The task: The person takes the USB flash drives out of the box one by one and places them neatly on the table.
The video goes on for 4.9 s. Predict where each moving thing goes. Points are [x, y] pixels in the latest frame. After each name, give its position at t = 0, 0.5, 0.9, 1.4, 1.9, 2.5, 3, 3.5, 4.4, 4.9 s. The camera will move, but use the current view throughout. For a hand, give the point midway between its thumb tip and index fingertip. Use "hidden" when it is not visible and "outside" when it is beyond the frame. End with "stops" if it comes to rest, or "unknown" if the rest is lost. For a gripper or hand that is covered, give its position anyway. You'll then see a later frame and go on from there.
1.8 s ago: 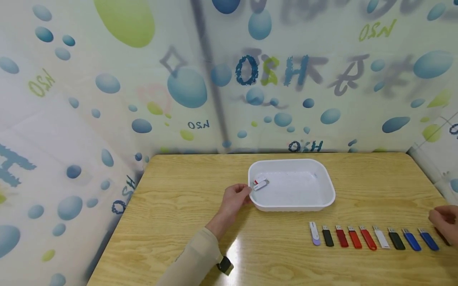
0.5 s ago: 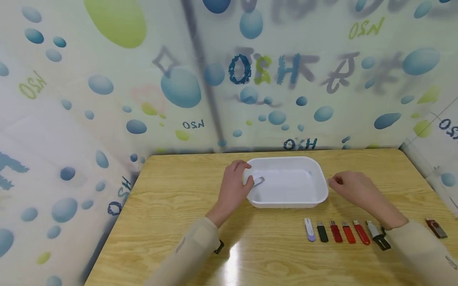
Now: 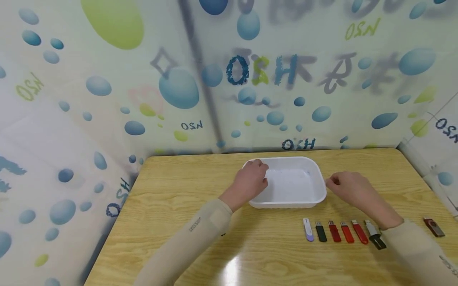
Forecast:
white USB flash drive: hidden hidden hidden hidden hidden [268, 171] [273, 169] [290, 195] [291, 224] [288, 228]
left hand: [261, 175] [258, 180] [257, 178] [258, 179] [258, 181] [263, 176] [271, 171] [288, 197] [286, 227] [285, 232]

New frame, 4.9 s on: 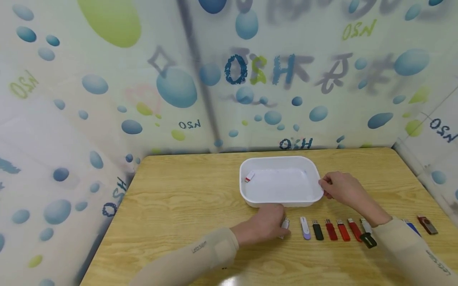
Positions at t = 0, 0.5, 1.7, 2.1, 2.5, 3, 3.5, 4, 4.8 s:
left hand: [282, 231] [287, 232] [274, 191] [262, 176] [258, 176] [256, 178] [254, 180] [258, 181] [260, 185]

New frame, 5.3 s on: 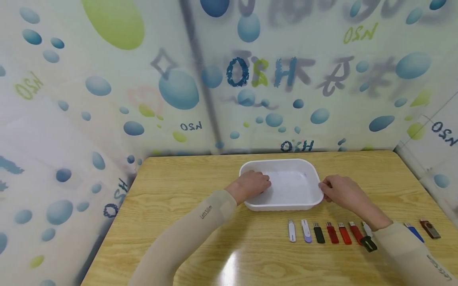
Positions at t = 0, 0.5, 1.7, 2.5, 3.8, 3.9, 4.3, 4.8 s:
white and red USB flash drive: hidden [268, 181] [282, 180] [286, 197] [276, 224] [276, 226] [275, 228] [278, 231]
left hand: [259, 188] [261, 180] [278, 182] [283, 200] [269, 231] [268, 230] [269, 233] [273, 234]

